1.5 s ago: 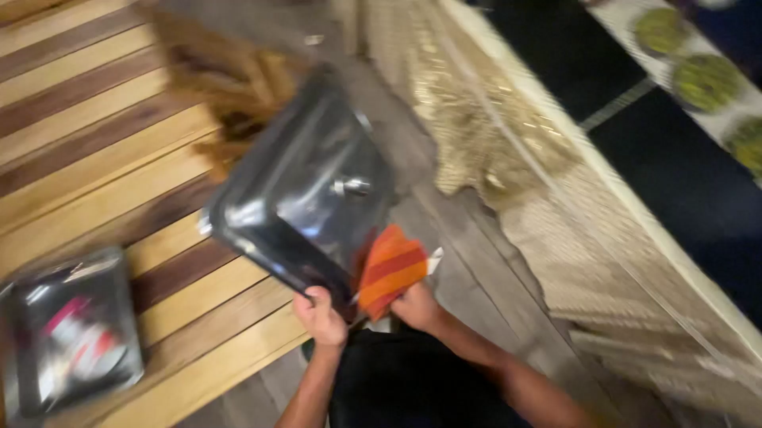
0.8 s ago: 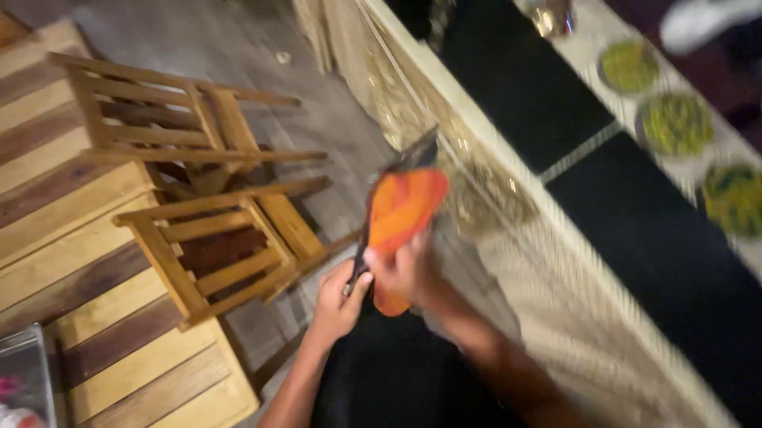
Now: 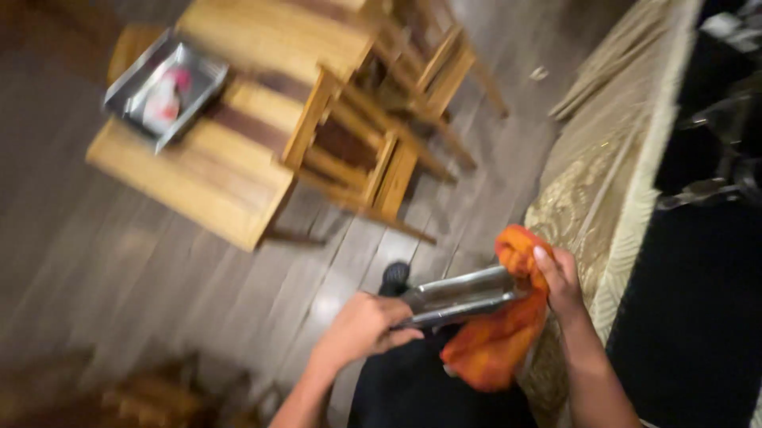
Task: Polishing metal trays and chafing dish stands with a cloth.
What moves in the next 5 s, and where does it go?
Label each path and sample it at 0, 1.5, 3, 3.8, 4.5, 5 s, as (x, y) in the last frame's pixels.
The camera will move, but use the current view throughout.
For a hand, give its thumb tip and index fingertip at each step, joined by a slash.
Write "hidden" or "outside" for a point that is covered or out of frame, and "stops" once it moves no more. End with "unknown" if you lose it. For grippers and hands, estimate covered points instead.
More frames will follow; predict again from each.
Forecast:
square steel chafing lid tray: (462, 297) (303, 207) (238, 156) (233, 150) (217, 154) (217, 154)
orange striped cloth: (502, 319) (292, 187) (253, 142) (203, 148) (216, 149) (236, 188)
left hand: (419, 338)/(401, 324) (242, 255)/(250, 241) (203, 178)/(202, 178) (188, 171)/(171, 162) (205, 168)/(206, 157) (219, 203)/(217, 196)
right hand: (539, 251)/(515, 248) (249, 218)/(262, 193) (245, 156)/(252, 149) (197, 163)/(206, 161) (222, 168)/(221, 159) (258, 193)/(254, 185)

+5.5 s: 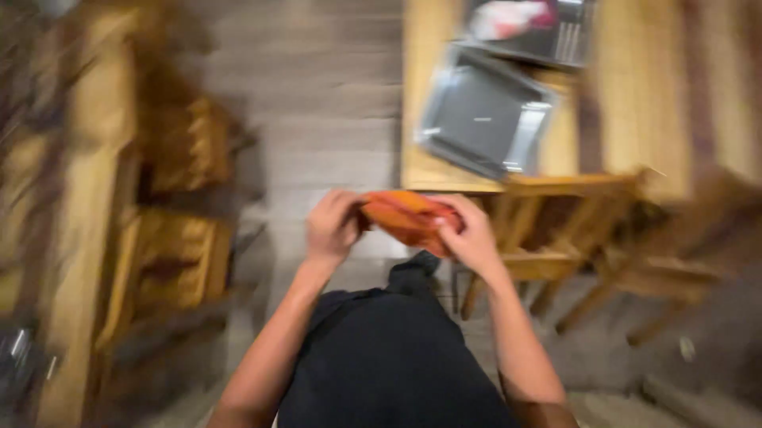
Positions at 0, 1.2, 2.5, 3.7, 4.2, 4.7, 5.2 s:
orange striped cloth: (408, 219) (65, 355) (39, 341) (246, 353) outside outside outside
square metal chafing dish stand: hidden outside outside (166, 311) outside outside outside
left hand: (356, 211)/(362, 199) (33, 372)/(35, 371) (68, 242)/(76, 242) (138, 370)/(149, 359) (267, 416)/(283, 410) (421, 358)/(400, 362) (551, 395)/(523, 392)
right hand: (437, 220)/(431, 201) (75, 317)/(95, 319) (66, 314)/(75, 324) (275, 366)/(267, 347) outside outside outside

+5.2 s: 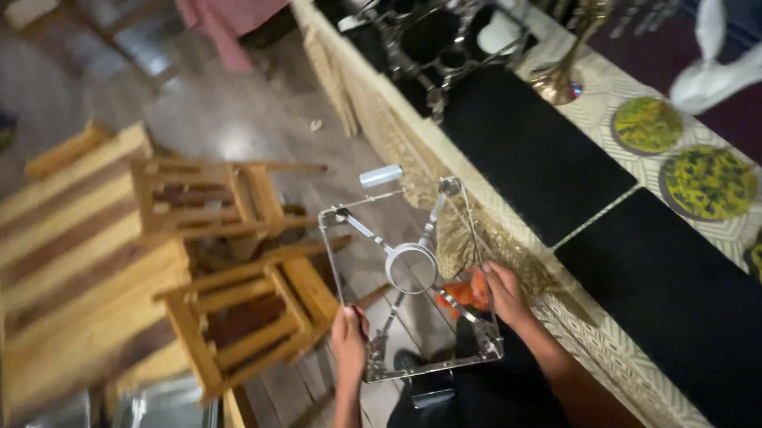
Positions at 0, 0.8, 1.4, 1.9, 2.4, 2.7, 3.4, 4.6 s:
orange striped cloth: (464, 295) (578, 232) (621, 168) (587, 109) (573, 143) (593, 138) (634, 152) (591, 171)
square metal chafing dish stand: (411, 269) (538, 176) stops
left hand: (348, 307)/(363, 319) (510, 127)/(507, 141) (532, 112)/(535, 115) (558, 121)/(572, 97) (567, 127)/(582, 112) (574, 116)/(579, 102) (614, 142)/(634, 124) (537, 182)/(556, 170)
right hand: (485, 266)/(481, 283) (596, 207)/(586, 210) (678, 157)/(658, 158) (599, 117)/(601, 114) (579, 153)/(575, 150) (629, 160)/(628, 163) (661, 177)/(687, 167) (579, 186)/(581, 194)

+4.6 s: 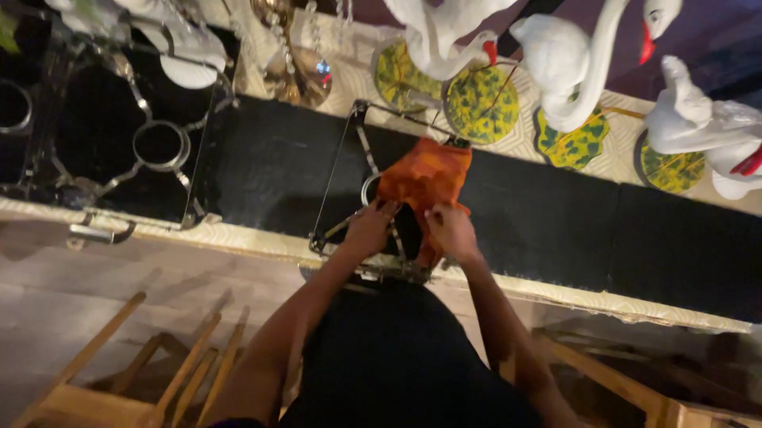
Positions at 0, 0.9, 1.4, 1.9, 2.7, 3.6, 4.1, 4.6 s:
orange striped cloth: (426, 188) (445, 208) (406, 204) (383, 205) (370, 236) (411, 153) (355, 258) (438, 264)
left hand: (389, 232)/(396, 203) (377, 276)/(355, 262) (370, 286)/(349, 269) (373, 286)/(359, 269) (363, 201)/(334, 199) (382, 178)/(350, 152) (367, 289)/(341, 283) (362, 289)/(343, 274)
right hand: (427, 212)/(433, 214) (452, 218)/(457, 213) (375, 231)/(368, 220) (385, 226)/(381, 214) (358, 207)/(342, 199) (426, 166)/(421, 140) (375, 283)/(379, 285) (455, 259)/(458, 261)

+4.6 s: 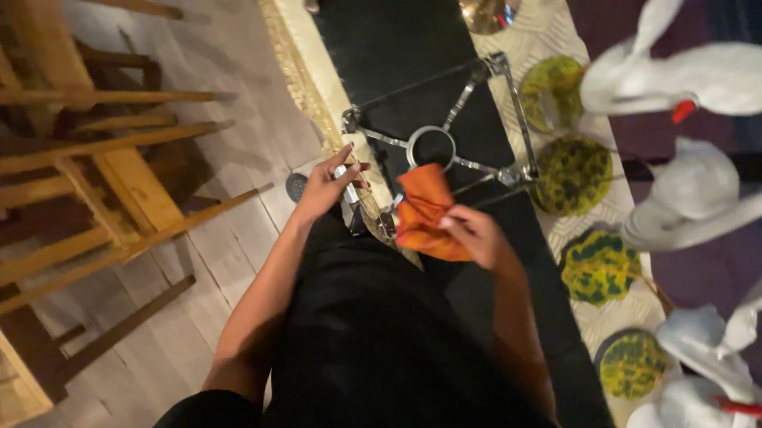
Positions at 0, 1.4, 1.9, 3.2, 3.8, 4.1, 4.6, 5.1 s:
orange striped cloth: (429, 214) (407, 136) (409, 136) (365, 163) (267, 265) (277, 322) outside outside
square metal chafing dish stand: (431, 150) (407, 47) (410, 45) (409, 49) (409, 49) (409, 49) (409, 49) hidden
left hand: (356, 168)/(353, 145) (325, 54)/(315, 36) (331, 46)/(322, 32) (283, 119)/(278, 108) (236, 272)/(236, 262) (252, 315)/(261, 309) outside outside
right hand: (445, 223)/(443, 229) (437, 93)/(430, 97) (443, 95)/(436, 102) (388, 145)/(367, 143) (264, 241)/(254, 252) (264, 310)/(256, 313) outside outside

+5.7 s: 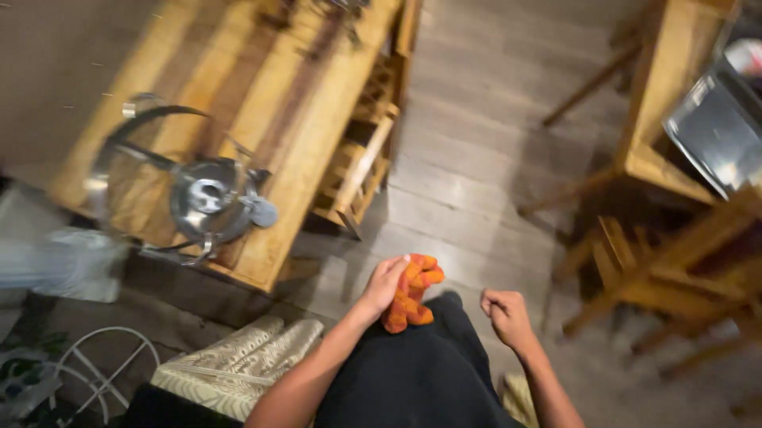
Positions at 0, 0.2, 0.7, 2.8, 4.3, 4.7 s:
orange striped cloth: (412, 292) (397, 273) (493, 205) outside (404, 10) outside
square metal chafing dish stand: (324, 17) (324, 17) (324, 17) (324, 17) outside outside
left hand: (407, 256)/(423, 263) (385, 242)/(398, 246) (497, 172)/(508, 182) outside (384, 15)/(370, 11) outside
right hand: (495, 310)/(492, 310) (464, 281)/(460, 279) (520, 272)/(522, 277) (551, 49)/(553, 55) outside outside

